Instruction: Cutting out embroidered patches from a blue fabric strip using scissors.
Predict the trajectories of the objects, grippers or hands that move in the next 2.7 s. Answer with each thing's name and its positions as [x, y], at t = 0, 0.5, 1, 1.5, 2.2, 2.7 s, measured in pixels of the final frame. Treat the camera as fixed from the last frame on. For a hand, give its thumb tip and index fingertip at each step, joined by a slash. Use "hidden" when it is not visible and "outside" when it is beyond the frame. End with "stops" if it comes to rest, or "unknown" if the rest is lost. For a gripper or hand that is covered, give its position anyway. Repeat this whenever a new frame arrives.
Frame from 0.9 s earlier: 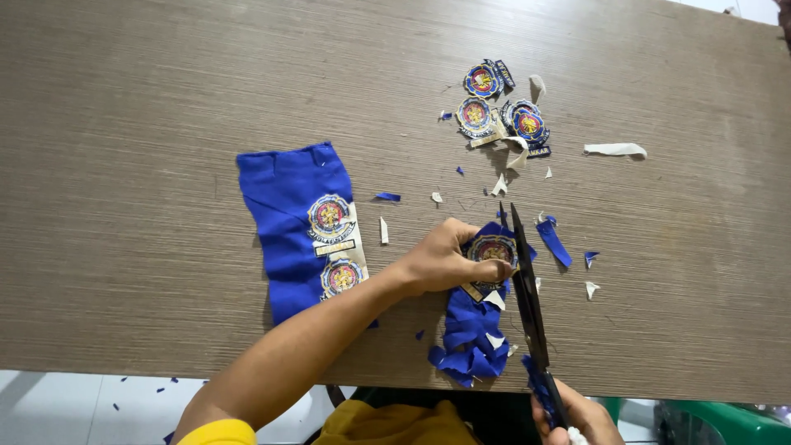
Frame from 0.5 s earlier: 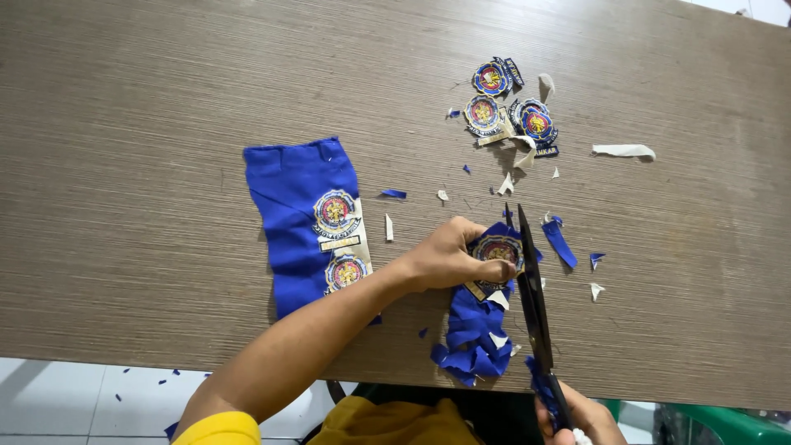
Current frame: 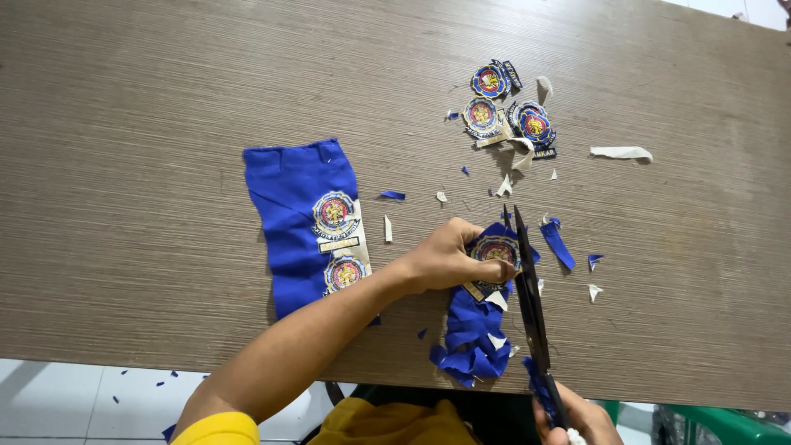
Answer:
small blue fabric piece with one embroidered patch: [493, 260] [503, 265] [507, 267] [503, 267] [492, 274] [496, 278]
left hand: [510, 274]/[517, 268] [523, 274]/[518, 277] [524, 276]/[522, 277] [521, 278]/[512, 280] [503, 288]/[494, 289] [509, 279]/[492, 284]
right hand: [553, 412]/[524, 388] [546, 420]/[520, 414] [546, 421]/[516, 408] [545, 412]/[523, 415] [548, 428]/[541, 437] [542, 419]/[531, 429]

